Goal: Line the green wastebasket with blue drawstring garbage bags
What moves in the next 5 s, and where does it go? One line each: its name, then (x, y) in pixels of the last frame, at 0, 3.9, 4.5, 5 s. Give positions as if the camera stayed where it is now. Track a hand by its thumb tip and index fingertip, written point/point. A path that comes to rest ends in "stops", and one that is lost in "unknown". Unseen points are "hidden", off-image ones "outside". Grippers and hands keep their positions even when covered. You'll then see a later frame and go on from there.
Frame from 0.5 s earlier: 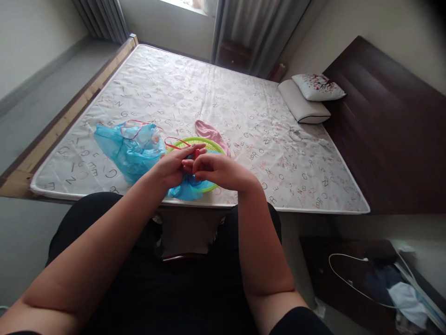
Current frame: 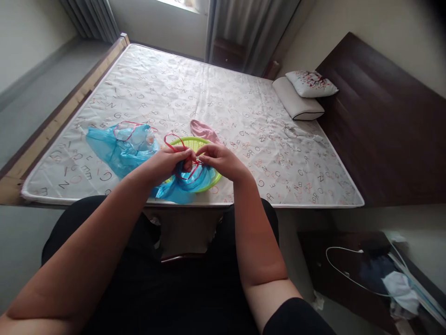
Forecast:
green plastic wastebasket: (198, 163) (189, 172) (192, 178) (192, 178)
blue drawstring garbage bag: (185, 183) (158, 125) stops
blue drawstring garbage bag: (121, 150) (106, 167) (168, 214) (164, 233)
left hand: (198, 152)/(192, 162) (132, 154)/(136, 151) (184, 197)/(181, 208) (168, 178)/(171, 182)
right hand: (196, 158)/(195, 159) (191, 178)/(190, 176) (202, 197)/(205, 190) (175, 269)/(179, 263)

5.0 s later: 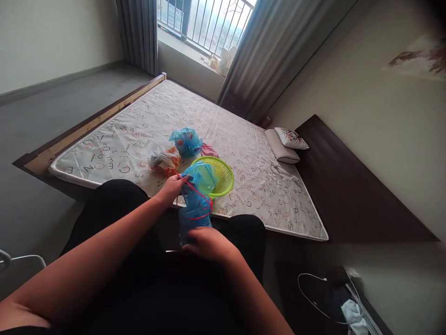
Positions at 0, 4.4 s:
blue drawstring garbage bag: (195, 205) (177, 192)
pink cloth: (208, 151) (179, 148)
left hand: (196, 175)/(192, 180) (177, 180)/(186, 172)
right hand: (185, 244)/(188, 242) (190, 165)/(193, 153)

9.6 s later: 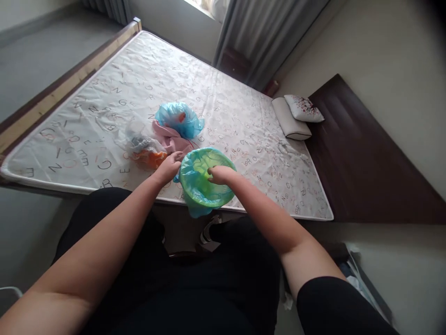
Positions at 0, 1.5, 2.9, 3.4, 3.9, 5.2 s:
green plastic wastebasket: (207, 180) (205, 177) (200, 177) (203, 178) (201, 184) (189, 184)
blue drawstring garbage bag: (206, 181) (204, 176) (199, 177) (202, 179) (199, 182) (187, 183)
white and orange plastic bag: (144, 149) (144, 149) hidden (150, 121) (201, 181) (191, 186)

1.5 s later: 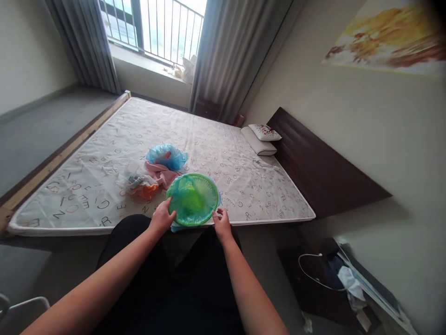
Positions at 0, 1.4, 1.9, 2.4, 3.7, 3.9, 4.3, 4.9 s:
green plastic wastebasket: (193, 199) (191, 199) (194, 200) (194, 205) (183, 206) (174, 207) (185, 213) (180, 216)
blue drawstring garbage bag: (193, 199) (188, 200) (191, 201) (188, 203) (179, 206) (171, 207) (166, 209) (174, 210)
white and orange plastic bag: (141, 185) hidden (148, 165) (190, 202) (183, 208) (176, 208) hidden hidden

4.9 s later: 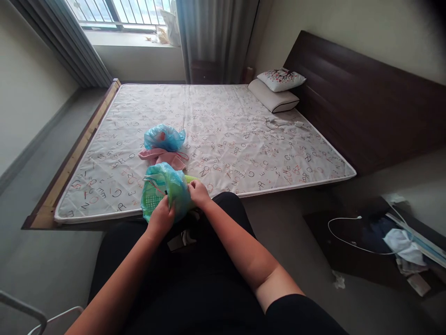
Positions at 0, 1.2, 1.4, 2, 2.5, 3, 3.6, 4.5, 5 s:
blue drawstring garbage bag: (166, 190) (181, 183) (183, 181) (185, 183) (180, 184) (178, 191) (187, 192) (186, 192) (175, 190)
left hand: (175, 200)/(177, 199) (177, 165)/(176, 159) (177, 159)/(178, 154) (144, 170)/(139, 165) (94, 141)/(93, 128) (173, 159)/(169, 164) (170, 186)/(174, 184) (170, 180)/(175, 187) (200, 194)/(199, 202)
right hand: (187, 184)/(189, 188) (196, 155)/(198, 149) (195, 145)/(197, 140) (224, 126)/(227, 121) (235, 124)/(239, 118) (163, 155)/(163, 145) (201, 141)/(207, 137) (177, 158)/(191, 166) (182, 149)/(183, 136)

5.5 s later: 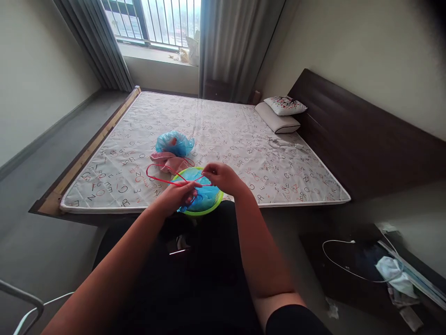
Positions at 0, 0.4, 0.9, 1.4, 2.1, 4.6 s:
blue drawstring garbage bag: (199, 194) (196, 193) (196, 197) (193, 195) (191, 196) (130, 159)
left hand: (199, 182)/(199, 188) (186, 174)/(184, 177) (193, 183)/(185, 195) (192, 184)/(184, 195) (193, 190)/(192, 198) (164, 181)/(157, 180)
right hand: (202, 174)/(203, 177) (196, 190)/(196, 189) (191, 192)/(190, 189) (195, 194)/(194, 187) (188, 179)/(189, 182) (213, 197)/(218, 185)

